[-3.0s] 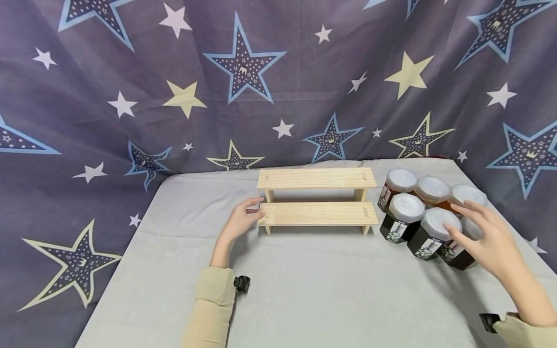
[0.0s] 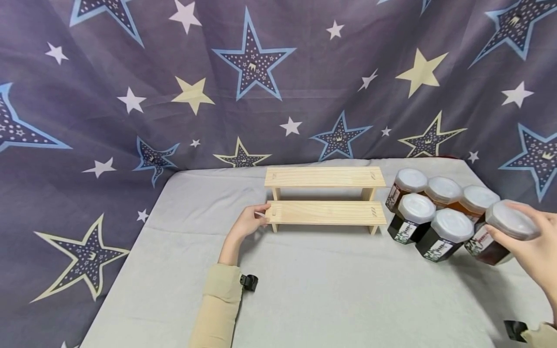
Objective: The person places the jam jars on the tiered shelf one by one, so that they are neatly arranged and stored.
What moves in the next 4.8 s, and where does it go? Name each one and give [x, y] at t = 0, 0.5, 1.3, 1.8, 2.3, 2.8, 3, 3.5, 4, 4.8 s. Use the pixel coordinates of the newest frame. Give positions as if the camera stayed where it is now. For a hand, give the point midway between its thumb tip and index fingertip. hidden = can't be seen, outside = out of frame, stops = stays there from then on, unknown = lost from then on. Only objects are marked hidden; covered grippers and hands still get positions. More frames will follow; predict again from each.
dark jam jar with pink-and-white label: [500, 233] [508, 228] [507, 212] [464, 202] [424, 192] [393, 186] [381, 182] [347, 176] [320, 169] [299, 165]
right hand: [493, 215] [500, 206] [497, 191] [456, 187] [414, 177] [383, 172] [369, 169] [334, 164] [306, 156] [285, 153]

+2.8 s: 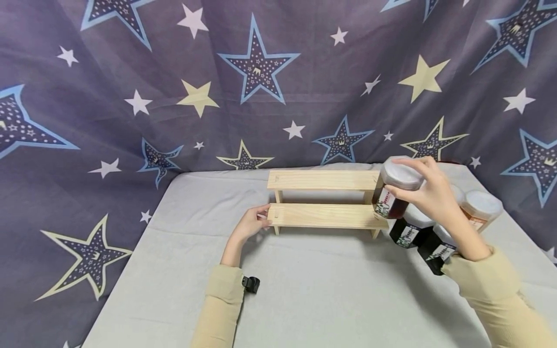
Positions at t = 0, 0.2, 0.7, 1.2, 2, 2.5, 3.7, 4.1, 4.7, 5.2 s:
dark jam jar with pink-and-white label: [396, 189] [384, 185] [350, 179] [324, 172] [303, 168] [298, 165] [294, 162] stops
right hand: [386, 176] [372, 172] [337, 167] [310, 159] [289, 156] [284, 152] [282, 151] [294, 148] [314, 163] [336, 180]

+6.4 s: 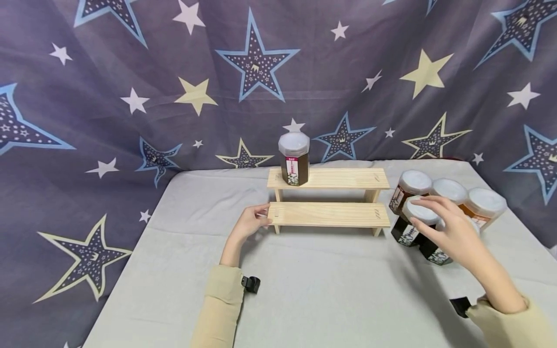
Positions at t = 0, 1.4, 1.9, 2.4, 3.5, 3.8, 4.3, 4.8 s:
dark jam jar with purple-and-white label: [446, 240] [446, 240] [448, 239] [448, 239] [451, 235] [456, 229] [462, 221] [468, 215]
right hand: [405, 210] [436, 224] [437, 224] [437, 224] [441, 217] [446, 212] [454, 204] [456, 196]

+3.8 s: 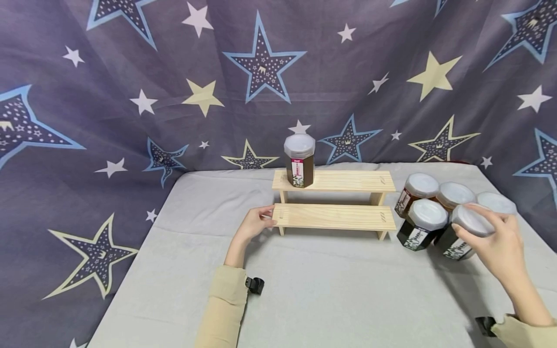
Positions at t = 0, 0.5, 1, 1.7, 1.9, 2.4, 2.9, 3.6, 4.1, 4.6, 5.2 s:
dark jam jar with purple-and-white label: [464, 233] [471, 225] [477, 218] [473, 201] [459, 194] [414, 175] [378, 167] [354, 163] [343, 161] [335, 162] [334, 162]
right hand: [453, 216] [462, 208] [464, 199] [460, 182] [446, 176] [402, 157] [365, 150] [340, 147] [328, 145] [320, 147] [318, 148]

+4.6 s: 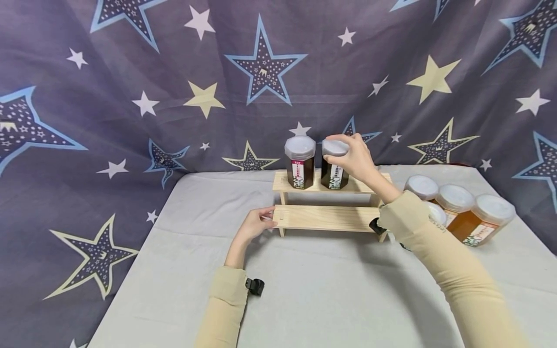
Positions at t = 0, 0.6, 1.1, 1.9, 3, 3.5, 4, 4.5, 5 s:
right hand: [320, 149] [319, 150] [319, 150] [340, 155] [386, 187] [406, 203] [416, 212] stops

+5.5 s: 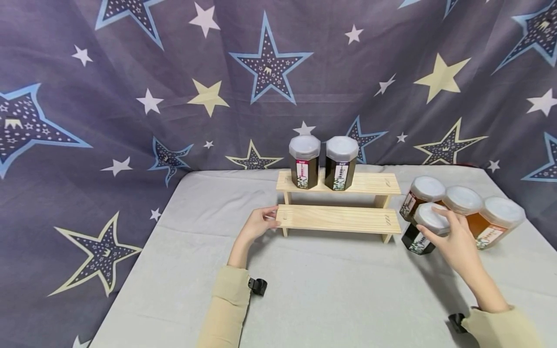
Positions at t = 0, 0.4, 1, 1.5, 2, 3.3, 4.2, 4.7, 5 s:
dark jam jar with green-and-white label: [426, 229] [426, 229] [426, 230] [426, 229] [430, 227] [430, 212] [415, 194] [403, 182] [397, 178]
right hand: [420, 216] [420, 217] [420, 217] [419, 217] [424, 215] [425, 197] [409, 178] [397, 167] [389, 162]

